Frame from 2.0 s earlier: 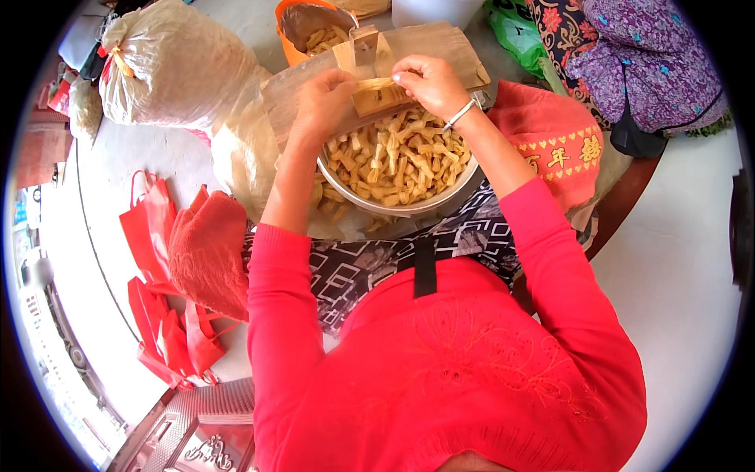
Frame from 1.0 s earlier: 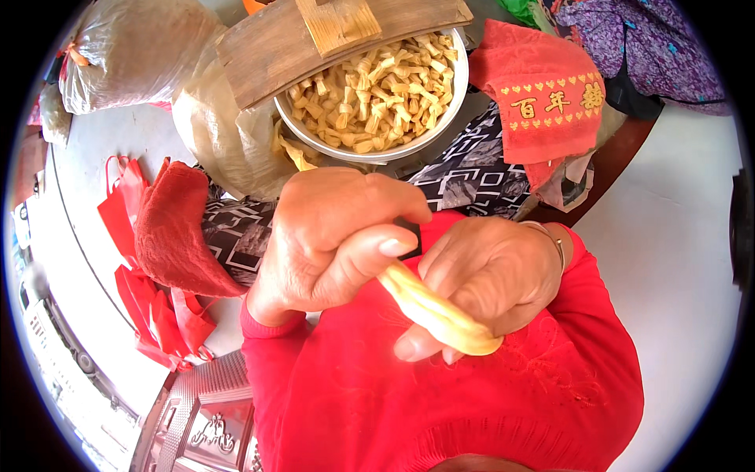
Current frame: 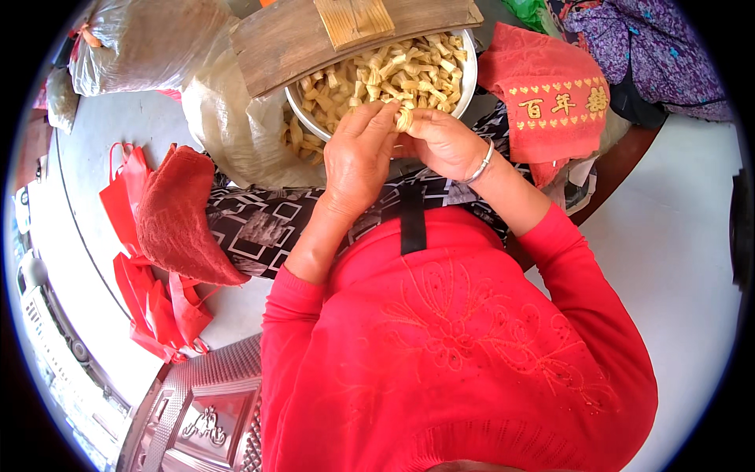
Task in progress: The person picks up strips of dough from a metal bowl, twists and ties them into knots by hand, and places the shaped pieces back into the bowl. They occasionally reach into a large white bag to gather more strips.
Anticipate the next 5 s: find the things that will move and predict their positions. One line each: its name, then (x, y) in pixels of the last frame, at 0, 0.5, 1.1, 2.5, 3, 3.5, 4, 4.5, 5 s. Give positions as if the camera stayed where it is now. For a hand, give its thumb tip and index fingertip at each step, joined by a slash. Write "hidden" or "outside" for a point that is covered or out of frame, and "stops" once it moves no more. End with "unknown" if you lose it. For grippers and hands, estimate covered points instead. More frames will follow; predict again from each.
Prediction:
long pale yellow dough strip: (403, 118) (385, 99) (380, 107) (359, 19) (359, 51) (366, 115) (437, 187) (417, 68) (410, 108)
left hand: (393, 130)/(392, 100) (376, 92)/(378, 95) (362, 120)/(361, 115) (330, 18)/(329, 17) (364, 58)/(372, 56) (374, 126)/(372, 123) (425, 205)/(405, 183) (431, 99)/(433, 70) (392, 119)/(399, 103)
right hand: (403, 116)/(383, 123) (389, 106)/(387, 98) (391, 89)/(378, 71) (381, 12)/(380, 2) (389, 83)/(389, 77) (406, 97)/(393, 66) (425, 170)/(433, 172) (411, 66)/(400, 45) (403, 102)/(396, 114)

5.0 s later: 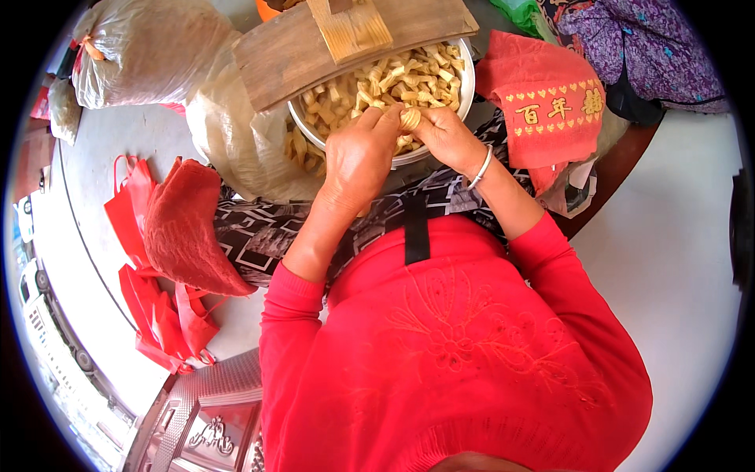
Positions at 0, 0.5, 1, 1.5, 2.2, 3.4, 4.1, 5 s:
long pale yellow dough strip: (408, 118) (401, 109) (391, 112) (392, 90) (352, 32) (359, 205) (405, 117) (377, 119)
left hand: (392, 130)/(398, 114) (403, 116)/(393, 111) (377, 134)/(383, 136) (375, 100)/(369, 103) (331, 31)/(330, 34) (563, 273)/(630, 159) (391, 127)/(393, 107) (362, 146)/(357, 139)
right hand: (401, 113)/(395, 125) (399, 121)/(394, 121) (416, 73)/(403, 58) (398, 75)/(393, 82) (371, 20)/(369, 21) (621, 273)/(631, 180) (400, 110)/(385, 119) (416, 78)/(403, 64)

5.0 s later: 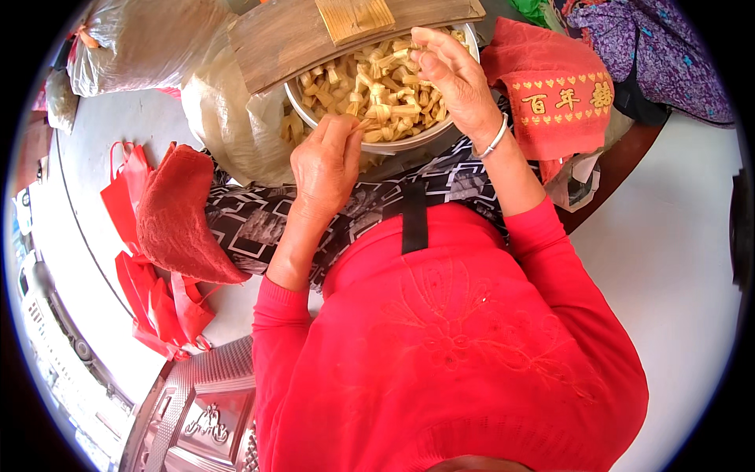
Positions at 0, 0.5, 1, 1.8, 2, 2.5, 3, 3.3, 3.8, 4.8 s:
long pale yellow dough strip: (375, 104) (381, 75) (349, 7) (384, 96) (378, 191) (395, 71) (400, 95) (395, 99) (393, 117) (383, 105)
left hand: (359, 131)/(354, 125) (363, 80)/(366, 81) (322, 11)/(327, 15) (369, 91)/(375, 102) (368, 89)/(379, 106) (402, 95)/(403, 87) (392, 112)/(391, 108) (391, 120)/(390, 123) (397, 133)/(389, 97) (373, 121)/(369, 111)
right hand: (417, 62)/(403, 47) (399, 62)/(393, 64) outside/(371, 3) (377, 59)/(396, 68) (382, 198)/(367, 200) (392, 67)/(388, 62) (399, 93)/(396, 101) (398, 94)/(392, 90) (391, 114)/(374, 113) (395, 78)/(388, 69)

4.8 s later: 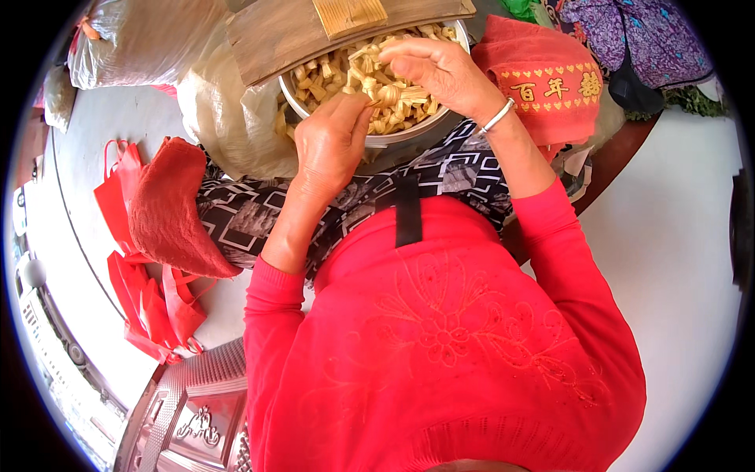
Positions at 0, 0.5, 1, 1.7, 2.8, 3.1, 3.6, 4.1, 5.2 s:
long pale yellow dough strip: (380, 94) (376, 51) (350, 0) (375, 78) (386, 82) (391, 103) (385, 109) (392, 93) (397, 86)
left hand: (369, 110)/(366, 100) (359, 60)/(360, 58) (329, 6)/(329, 6) (366, 76)/(374, 87) (389, 106)/(395, 102) (372, 116)/(376, 94) (395, 123)/(386, 87) (383, 101)/(396, 102) (392, 102)/(385, 95)
right hand: (393, 67)/(386, 60) (387, 38)/(383, 43) outside (382, 80)/(394, 87) (389, 80)/(403, 79) (385, 106)/(382, 117) (386, 116)/(375, 114) (399, 72)/(391, 65) (407, 96)/(405, 74)

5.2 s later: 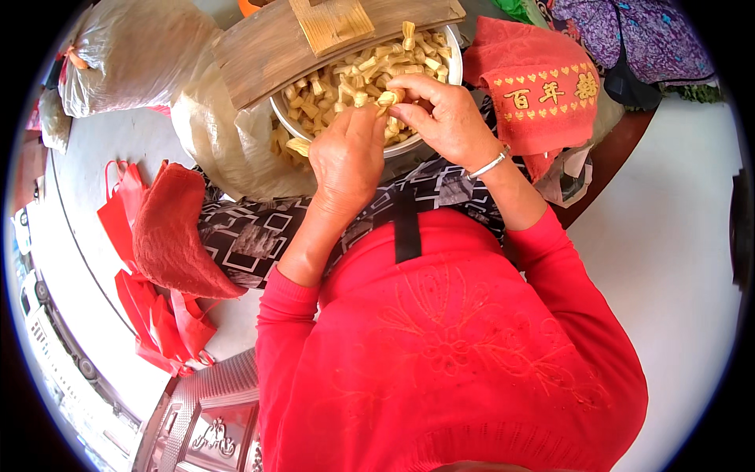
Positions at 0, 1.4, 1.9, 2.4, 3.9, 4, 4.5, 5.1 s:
long pale yellow dough strip: (387, 100) (367, 75) (336, 17) (335, 53) (388, 127) (388, 126) (373, 117) (270, 166)
left hand: (383, 118)/(375, 111) (347, 82)/(359, 88) (315, 26)/(318, 29) (326, 51)/(327, 57) (375, 141)/(372, 112) (378, 143)/(374, 110) (365, 109)/(376, 107) (358, 138)/(357, 129)
right hand: (398, 110)/(394, 87) (390, 63)/(380, 62) (358, 10)/(358, 13) (352, 35)/(354, 28) (380, 124)/(366, 134) (382, 122)/(363, 131) (382, 113)/(381, 108) (385, 86)/(378, 74)

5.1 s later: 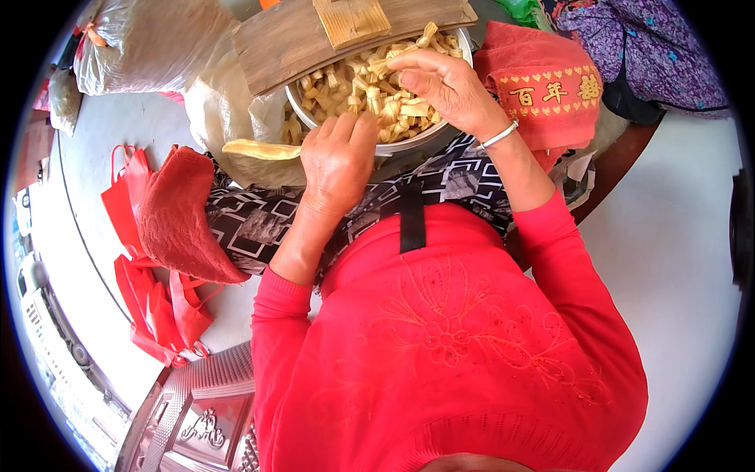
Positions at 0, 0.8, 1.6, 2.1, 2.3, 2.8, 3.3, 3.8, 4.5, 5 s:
long pale yellow dough strip: (283, 150) (395, 115) (356, 13) (302, 121) (369, 159) (392, 138) (395, 96) (402, 122) (390, 114) (398, 120)
left hand: (370, 130)/(370, 120) (380, 120)/(379, 130) (336, 19)/(338, 21) (322, 40)/(326, 45) (376, 83)/(382, 90) (369, 96)/(388, 109) (396, 119)/(397, 122) (396, 136)/(392, 105) (378, 134)/(395, 128) (377, 132)/(379, 116)
right hand: (400, 79)/(393, 69) (412, 108)/(403, 109) (381, 5)/(380, 5) (393, 17)/(392, 14) (368, 69)/(376, 63) (380, 131)/(360, 138) (396, 92)/(390, 80) (397, 116)/(381, 123) (401, 83)/(392, 78) (418, 106)/(417, 95)

